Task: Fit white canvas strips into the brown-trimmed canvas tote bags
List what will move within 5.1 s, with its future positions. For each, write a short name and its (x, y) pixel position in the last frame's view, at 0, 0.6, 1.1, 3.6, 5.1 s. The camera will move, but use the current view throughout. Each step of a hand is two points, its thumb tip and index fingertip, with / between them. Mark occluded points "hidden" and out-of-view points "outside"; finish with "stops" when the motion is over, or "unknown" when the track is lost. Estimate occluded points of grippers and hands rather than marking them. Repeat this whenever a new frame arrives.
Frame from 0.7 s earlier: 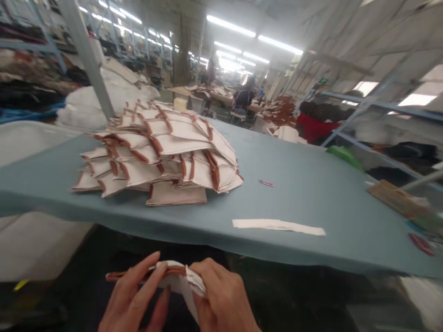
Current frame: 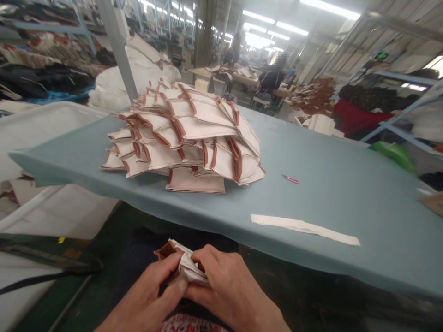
brown-trimmed canvas tote bag: (184, 264) (183, 275) (193, 312) hidden hidden
left hand: (180, 278)/(191, 262) (184, 275)/(185, 286) (183, 292)/(183, 315) unknown
right hand: (180, 290)/(190, 269) (185, 284)/(190, 273) (175, 314)/(194, 292) unknown

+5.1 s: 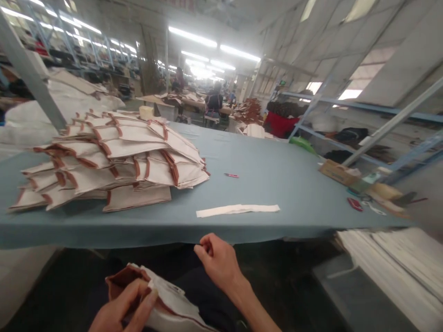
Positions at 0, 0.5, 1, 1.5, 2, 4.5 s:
brown-trimmed canvas tote bag: hidden hidden (162, 270) (171, 259) (180, 258) (175, 257)
white canvas strip: (238, 209) (238, 209) (234, 209) (222, 211) (223, 210) (284, 186)
right hand: (198, 248)/(199, 249) (200, 216)/(204, 213) (197, 212)/(196, 217) (186, 213)/(183, 220) (187, 214)/(185, 221) (282, 170)/(277, 173)

